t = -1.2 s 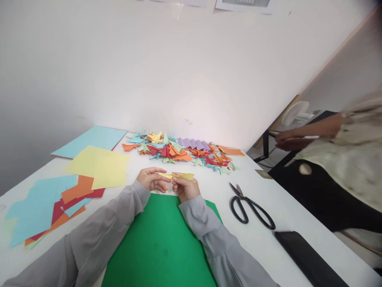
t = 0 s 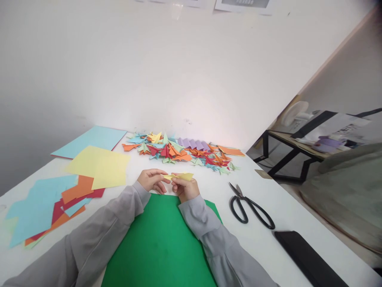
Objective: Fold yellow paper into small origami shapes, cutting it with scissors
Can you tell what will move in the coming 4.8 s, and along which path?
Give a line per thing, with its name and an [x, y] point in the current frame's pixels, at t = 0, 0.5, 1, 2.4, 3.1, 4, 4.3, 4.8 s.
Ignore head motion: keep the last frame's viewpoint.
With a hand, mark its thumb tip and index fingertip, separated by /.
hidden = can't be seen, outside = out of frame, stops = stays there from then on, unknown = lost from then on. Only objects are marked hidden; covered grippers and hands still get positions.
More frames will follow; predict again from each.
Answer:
folded yellow origami paper: [181, 177] [178, 177] [177, 180] [175, 178] [177, 178] [176, 174] [176, 174] [173, 174]
right hand: [171, 179]/[172, 174] [168, 179]/[167, 174] [169, 180]/[169, 176] [168, 181]/[169, 169] [169, 181]/[169, 178] [166, 178]/[177, 162] [169, 177]/[177, 164] [171, 181]/[173, 176]

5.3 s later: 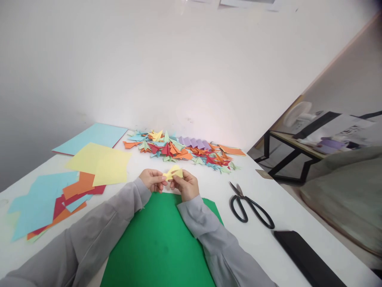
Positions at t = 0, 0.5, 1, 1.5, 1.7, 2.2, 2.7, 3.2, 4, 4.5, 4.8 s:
folded yellow origami paper: [174, 172] [175, 172] [175, 172] [178, 172] [179, 172] [180, 169] stops
left hand: [169, 178]/[164, 178] [170, 177]/[166, 178] [171, 178]/[167, 177] [171, 177]/[166, 177] [172, 181]/[167, 173] [172, 176]/[168, 181] [171, 177]/[170, 185] [175, 180]/[170, 186] [175, 180]/[169, 185] stops

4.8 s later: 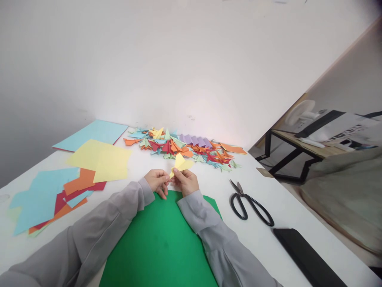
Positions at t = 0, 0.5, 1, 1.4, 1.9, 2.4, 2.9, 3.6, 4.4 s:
left hand: [175, 176]/[169, 180] [175, 177]/[168, 180] [174, 175]/[170, 181] [175, 179]/[169, 181] [179, 184]/[171, 182] [175, 177]/[167, 179] [178, 181]/[171, 180] [176, 177]/[171, 180] [175, 178]/[170, 179]

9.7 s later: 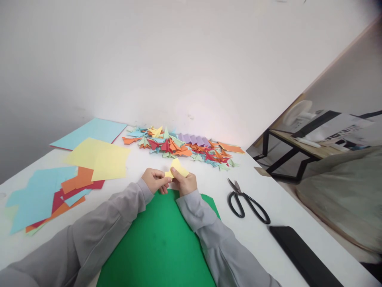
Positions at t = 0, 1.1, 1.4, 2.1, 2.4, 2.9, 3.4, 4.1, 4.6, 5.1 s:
folded yellow origami paper: [177, 168] [169, 167] [165, 170] [154, 169] [160, 161] [157, 167] stops
left hand: [176, 180]/[169, 185] [164, 163]/[160, 168] [159, 162]/[162, 164] [163, 172]/[165, 180] [155, 175]/[162, 160] [166, 171]/[163, 170] [167, 173]/[165, 174] [168, 175]/[164, 174] [168, 174]/[165, 170] [169, 174]/[167, 170]
right hand: [173, 167]/[172, 172] [172, 171]/[173, 179] [166, 179]/[163, 190] [169, 173]/[170, 173] [175, 168]/[177, 172] [171, 172]/[175, 175] [167, 174]/[167, 171] [167, 175]/[169, 176] [168, 175]/[169, 171] [170, 175]/[172, 172]

